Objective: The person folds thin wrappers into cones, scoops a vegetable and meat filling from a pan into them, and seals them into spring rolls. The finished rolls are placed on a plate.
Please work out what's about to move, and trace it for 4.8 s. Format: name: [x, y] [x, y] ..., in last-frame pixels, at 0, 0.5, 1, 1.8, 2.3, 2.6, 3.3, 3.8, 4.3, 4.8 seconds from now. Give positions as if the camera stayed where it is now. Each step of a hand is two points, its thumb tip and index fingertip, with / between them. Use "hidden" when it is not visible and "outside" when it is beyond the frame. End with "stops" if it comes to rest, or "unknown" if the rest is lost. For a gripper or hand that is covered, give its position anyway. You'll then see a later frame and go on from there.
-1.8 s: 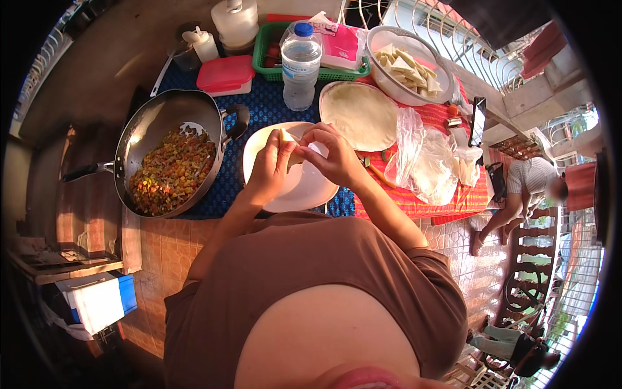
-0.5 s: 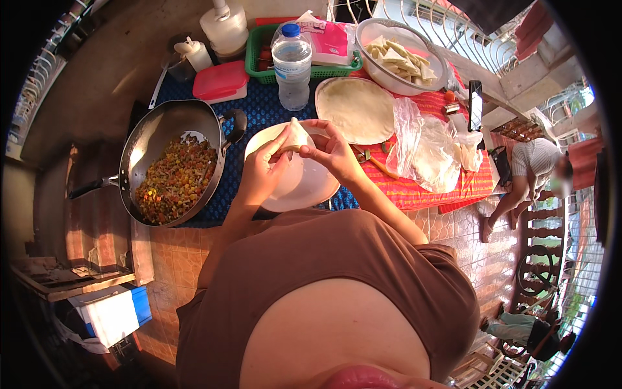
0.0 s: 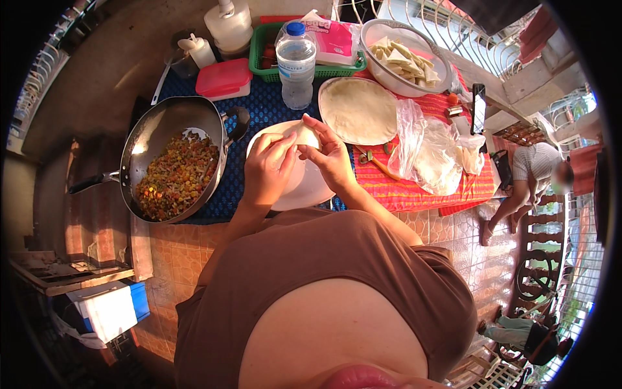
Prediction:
folded triangular spring roll: [304, 137] [307, 136] [299, 139] [303, 148] [300, 149] [295, 150] [353, 117] [431, 56] hidden hidden
left hand: [289, 148]/[294, 134] [300, 156]/[304, 151] [296, 139]/[302, 159] [298, 154]/[299, 148] [300, 154]/[297, 145] [295, 154]/[295, 146] [277, 177]/[275, 157] [278, 185]/[280, 170] [278, 185]/[279, 171] [259, 196]/[262, 186]
right hand: [302, 149]/[304, 119] [309, 145]/[310, 122] [298, 154]/[299, 154] [304, 163]/[310, 141] [303, 162]/[309, 136] [306, 162]/[303, 146] [363, 119]/[360, 108] [437, 58]/[437, 53] [420, 52]/[416, 48] [373, 118]/[373, 107]

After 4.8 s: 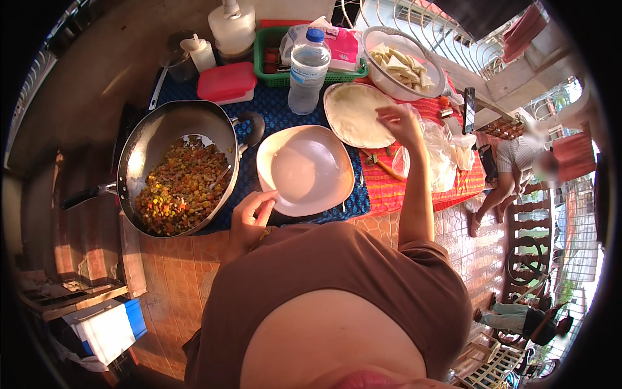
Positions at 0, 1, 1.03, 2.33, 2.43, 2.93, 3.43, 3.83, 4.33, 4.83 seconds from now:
thin round pastry wrapper: [358, 115] [358, 115] [358, 115] [364, 109] [364, 108] [361, 112] [388, 97] [355, 110] [354, 181] [322, 158]
left hand: [273, 203]/[275, 193] [255, 186]/[249, 176] [254, 186]/[248, 176] [251, 187]/[248, 180] [251, 187]/[248, 180] [252, 188]/[248, 181] [302, 191]/[280, 175] [336, 130]/[318, 111] [316, 134]/[325, 129] [288, 147]/[282, 123]
right hand: [377, 123]/[376, 112] [350, 142]/[351, 140] [349, 141]/[350, 139] [337, 125]/[336, 120] [330, 125]/[331, 120] [335, 113]/[337, 114] [390, 64]/[389, 58] [367, 88]/[355, 71] [365, 142]/[327, 111] [335, 112]/[326, 112]

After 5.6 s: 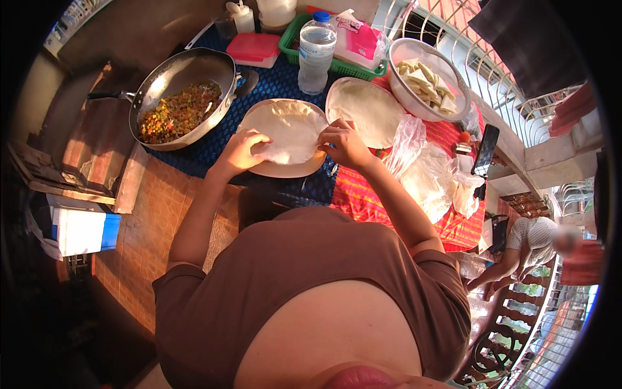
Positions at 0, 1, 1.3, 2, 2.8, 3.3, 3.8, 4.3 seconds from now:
left hand: [262, 152]/[267, 140] [263, 139]/[253, 138] [263, 146]/[261, 129] [261, 146]/[268, 125] [253, 138]/[265, 125] [255, 136]/[269, 129] [277, 163]/[286, 147] [295, 181]/[301, 155]
right hand: [322, 149]/[321, 145] [311, 150]/[317, 147] [315, 148]/[321, 148] [312, 142]/[317, 141] [314, 145]/[316, 143] [294, 159]/[279, 147] [299, 149]/[286, 140] [299, 130]/[307, 114]

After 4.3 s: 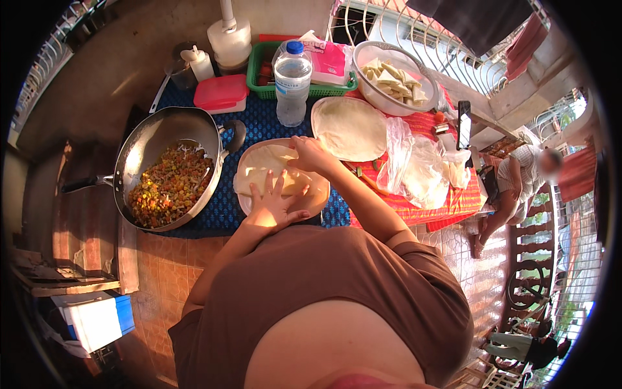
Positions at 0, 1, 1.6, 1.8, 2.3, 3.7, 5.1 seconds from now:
thin round pastry wrapper: [278, 169] [276, 176] [281, 179] [281, 179] [282, 178] [259, 176] [281, 185]
left hand: [309, 215]/[303, 188] [250, 178]/[258, 160] [256, 176]/[255, 169] [255, 175]/[257, 163] [255, 177]/[260, 160] [298, 185]/[297, 177] [295, 160]/[293, 159]
right hand: [291, 163]/[293, 146] [296, 184]/[286, 181] [310, 179]/[297, 177] [310, 185]/[293, 182] [311, 183]/[298, 177] [306, 174]/[311, 170] [317, 156]/[318, 153]

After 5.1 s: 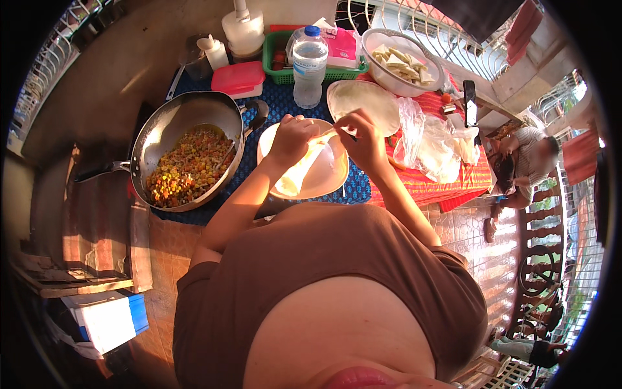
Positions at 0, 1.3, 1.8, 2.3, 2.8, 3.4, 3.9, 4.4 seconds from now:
thin round pastry wrapper: [303, 161] [327, 127] [317, 124] [319, 127] [316, 125] [310, 129] [291, 140] [212, 212]
left hand: [316, 138]/[313, 137] [313, 129]/[323, 117] [302, 119]/[316, 107] [293, 117]/[315, 104] [286, 116]/[315, 102] [285, 115]/[305, 106] [252, 121]/[284, 98] [160, 223]/[161, 203]
right hand: [338, 131]/[339, 128] [321, 133]/[317, 123] [329, 130]/[314, 129] [319, 133]/[317, 123] [323, 141]/[321, 132] [321, 136]/[324, 122] [300, 152]/[302, 130] [264, 158]/[253, 154]

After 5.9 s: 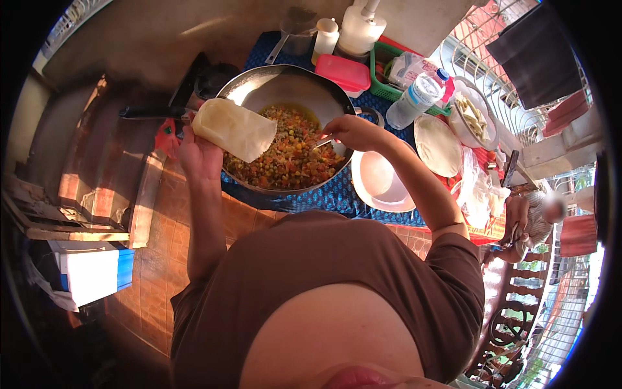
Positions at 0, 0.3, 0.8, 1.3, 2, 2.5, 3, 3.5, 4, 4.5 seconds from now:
thin round pastry wrapper: [234, 129] [244, 127] [303, 136] [308, 137] [225, 130] [234, 140] [242, 130] stops
metal spoon: [322, 142] [329, 125] [313, 113] [321, 115] [335, 139] [275, 102] [331, 141] [320, 130] [326, 148] [331, 130]
left hand: [186, 119]/[193, 108] [194, 123]/[206, 108] [261, 122]/[274, 108] [265, 122]/[283, 107] [178, 136]/[188, 117] [180, 142]/[187, 127] [192, 129]/[204, 109] [194, 131]/[204, 112] [196, 130]/[208, 110] [195, 134]/[204, 116]
right hand: [332, 136]/[320, 136] [350, 122]/[334, 120] [337, 119]/[320, 110] [359, 127]/[339, 111] [368, 152]/[352, 142] [298, 90]/[289, 94] [345, 156]/[343, 154] [343, 141]/[338, 133] [333, 149]/[323, 147] [350, 128]/[339, 124]

